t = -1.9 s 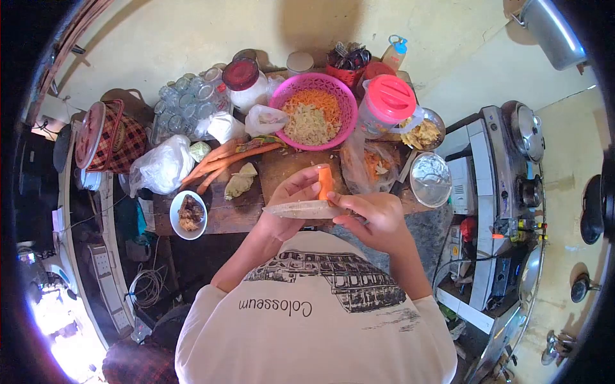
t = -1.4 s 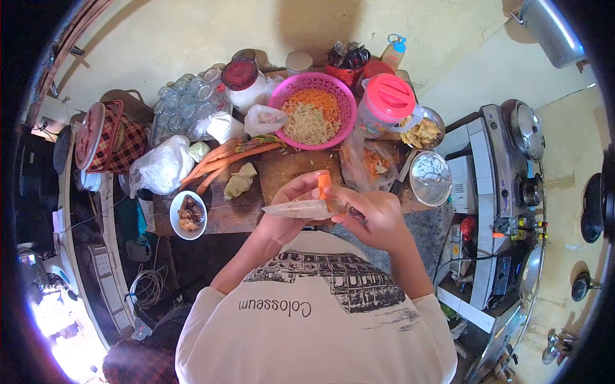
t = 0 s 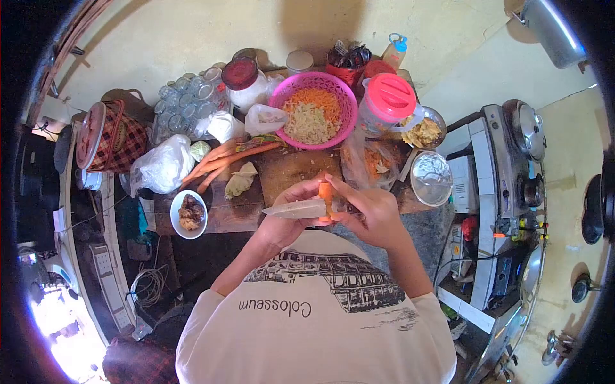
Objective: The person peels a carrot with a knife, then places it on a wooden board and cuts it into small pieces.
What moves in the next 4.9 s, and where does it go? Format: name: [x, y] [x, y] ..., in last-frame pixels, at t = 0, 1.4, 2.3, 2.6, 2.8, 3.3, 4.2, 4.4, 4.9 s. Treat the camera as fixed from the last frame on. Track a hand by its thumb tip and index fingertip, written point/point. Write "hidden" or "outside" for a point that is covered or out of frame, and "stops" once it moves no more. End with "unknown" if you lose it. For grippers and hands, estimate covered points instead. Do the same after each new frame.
kitchen knife with steel blade: [310, 208] [372, 160] [321, 191] [317, 186] [317, 181] [383, 162] [311, 208] stops
peeled carrot piece: [325, 200] [333, 193] [329, 191] [329, 193] [331, 200] [324, 183] stops
left hand: [311, 191]/[326, 183] [327, 191]/[332, 175] [321, 190]/[324, 172] [321, 190]/[326, 174] [323, 193]/[329, 180] [316, 182]/[321, 163] [307, 175]/[318, 160] [308, 178]/[316, 162] [311, 184]/[318, 164]
right hand: [336, 217]/[333, 177] [380, 166]/[364, 167] [341, 202]/[340, 172] [337, 199]/[337, 172] [338, 195]/[341, 174] [385, 170]/[390, 160] [336, 220]/[328, 188] [338, 220]/[330, 188] [338, 224]/[334, 188]

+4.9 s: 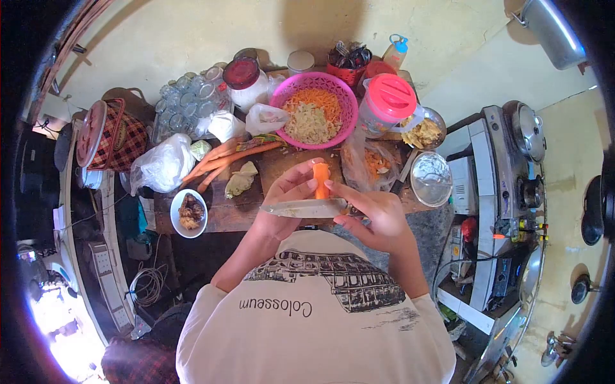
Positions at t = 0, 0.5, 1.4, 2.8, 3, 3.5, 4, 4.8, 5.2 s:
kitchen knife with steel blade: [313, 208] [309, 205] [385, 157] [312, 209] [312, 206] [310, 203] [307, 199] [302, 200] [302, 202]
right hand: [339, 223]/[335, 187] [334, 219]/[329, 189] [392, 169]/[397, 163] [344, 219]/[334, 190] [344, 218]/[333, 188] [338, 215]/[331, 186] [334, 210]/[329, 185] [329, 213]/[322, 182] [331, 212]/[323, 182]

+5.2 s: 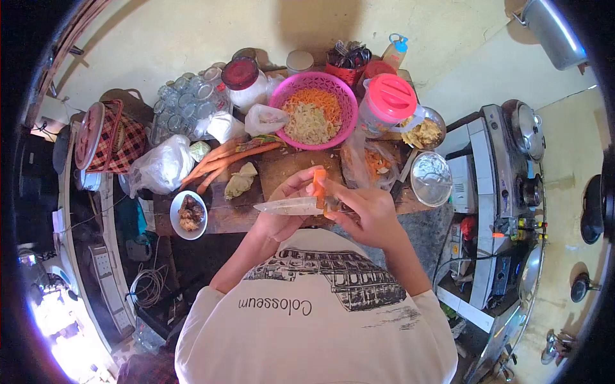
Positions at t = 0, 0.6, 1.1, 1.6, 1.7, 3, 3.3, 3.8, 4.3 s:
kitchen knife with steel blade: [304, 205] [309, 207] [310, 208] [309, 194] [311, 187] [309, 203] [309, 194] [368, 155] [355, 181]
left hand: [308, 186]/[317, 170] [313, 190]/[325, 177] [313, 193]/[325, 179] [313, 195]/[321, 174] [313, 192]/[321, 172] [316, 201]/[324, 178] [315, 200]/[320, 176] [318, 199]/[327, 175] [314, 191]/[330, 172]
right hand: [333, 215]/[325, 185] [334, 215]/[336, 172] [337, 222]/[333, 190] [338, 207]/[332, 186] [338, 204]/[332, 183] [336, 212]/[326, 186] [335, 206]/[327, 185] [376, 166]/[361, 167] [363, 189]/[362, 167]

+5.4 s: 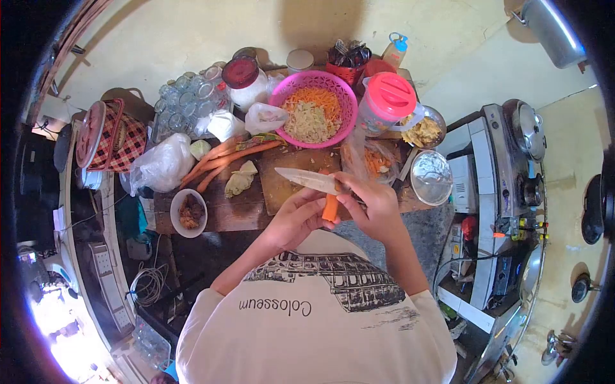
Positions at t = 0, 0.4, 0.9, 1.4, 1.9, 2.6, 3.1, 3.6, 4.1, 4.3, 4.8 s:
kitchen knife with steel blade: [319, 182] [382, 159] [384, 168] [329, 176] [298, 196] [299, 198] [299, 200] [296, 200] [293, 196] stops
peeled carrot piece: [331, 206] [320, 189] [283, 177] [283, 184] stops
left hand: [321, 200]/[334, 185] [311, 186]/[325, 166] [281, 180]/[278, 167] [283, 189]/[278, 182] [283, 191]/[276, 185] [284, 187]/[281, 183] stops
right hand: [341, 198]/[339, 177] [384, 165]/[385, 156] [382, 179]/[390, 176] [333, 192]/[337, 192] [304, 208]/[313, 209] [305, 209]/[313, 209] [305, 211]/[313, 210] [301, 211]/[308, 210] [297, 206]/[304, 208] stops

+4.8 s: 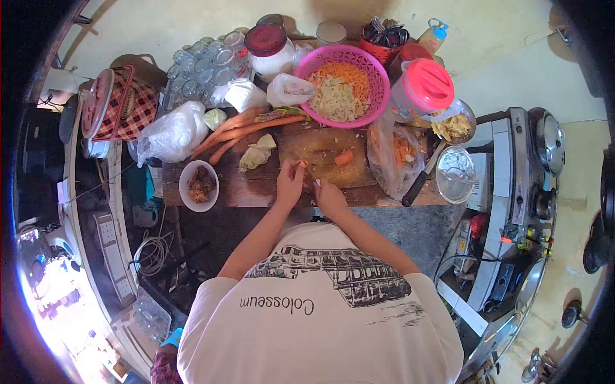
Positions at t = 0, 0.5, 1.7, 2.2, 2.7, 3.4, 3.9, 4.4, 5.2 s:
right hand: [316, 185]/[322, 187] [325, 191]/[331, 193] [318, 197]/[326, 196] [317, 196]/[325, 196] [317, 193]/[324, 194] [316, 193]/[323, 194] [315, 190]/[322, 192] [313, 187]/[320, 189] [323, 193]/[331, 194]

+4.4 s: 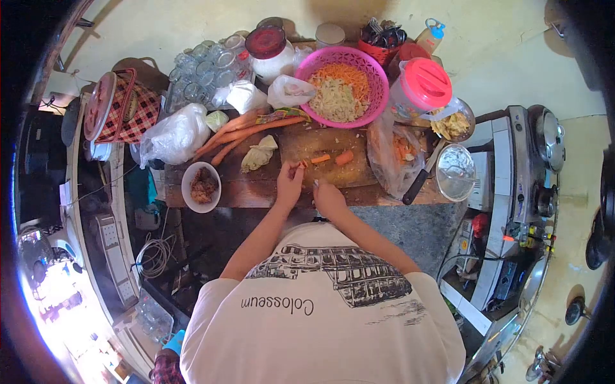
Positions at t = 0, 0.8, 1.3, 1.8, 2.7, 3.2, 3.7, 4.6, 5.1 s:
kitchen knife with steel blade: [312, 176] [318, 181] [317, 182] [315, 182] [316, 182] [315, 180] [315, 181] [315, 181] [325, 183]
right hand: [314, 187]/[321, 189] [324, 193]/[332, 194] [321, 196]/[329, 196] [319, 196]/[328, 195] [320, 192]/[327, 192] [319, 191]/[326, 191] [318, 190]/[325, 191] [320, 192]/[327, 192] [327, 190]/[335, 193]

